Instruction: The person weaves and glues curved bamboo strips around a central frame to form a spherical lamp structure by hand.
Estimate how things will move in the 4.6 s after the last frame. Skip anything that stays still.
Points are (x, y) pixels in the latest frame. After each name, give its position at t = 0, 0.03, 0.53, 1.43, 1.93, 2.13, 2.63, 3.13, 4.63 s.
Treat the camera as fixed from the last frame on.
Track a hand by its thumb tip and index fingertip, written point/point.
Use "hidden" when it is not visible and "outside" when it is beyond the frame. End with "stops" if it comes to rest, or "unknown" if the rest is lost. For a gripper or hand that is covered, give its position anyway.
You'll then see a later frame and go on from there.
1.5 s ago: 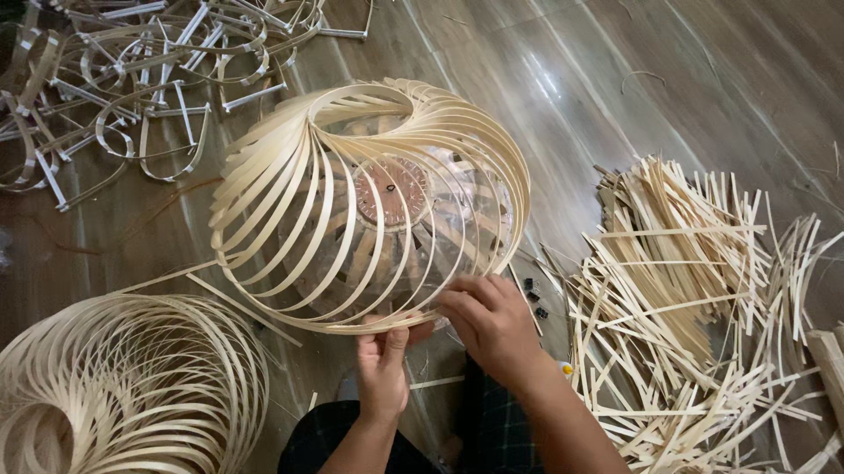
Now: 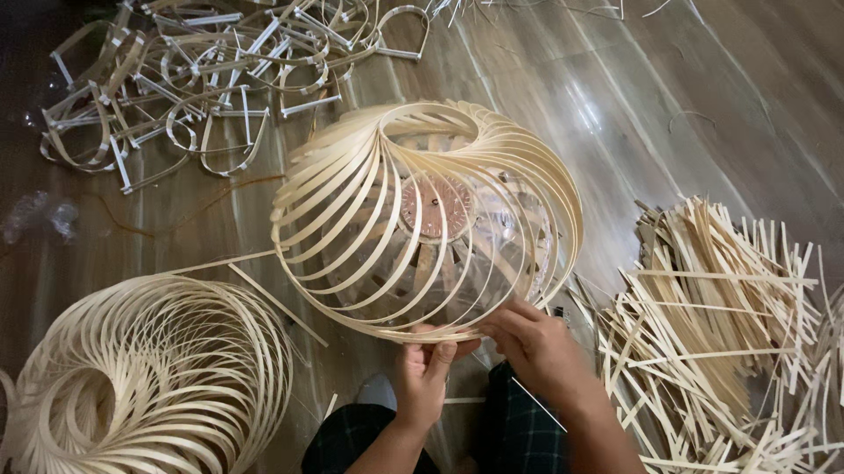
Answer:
left hand: (448, 339)/(456, 333) (448, 340)/(456, 334) (445, 340)/(453, 337) (435, 338)/(446, 330) (451, 346)/(457, 338) (450, 345)/(456, 337) (451, 345)/(461, 332) (448, 347)/(455, 333) (465, 355)/(473, 341)
right hand: (490, 330)/(481, 321) (492, 331)/(481, 321) (480, 337)/(484, 318) (465, 338)/(498, 312) (512, 321)/(496, 332) (504, 323)/(489, 339) (506, 322)/(492, 332) (502, 322)/(491, 332) (581, 387)/(589, 382)

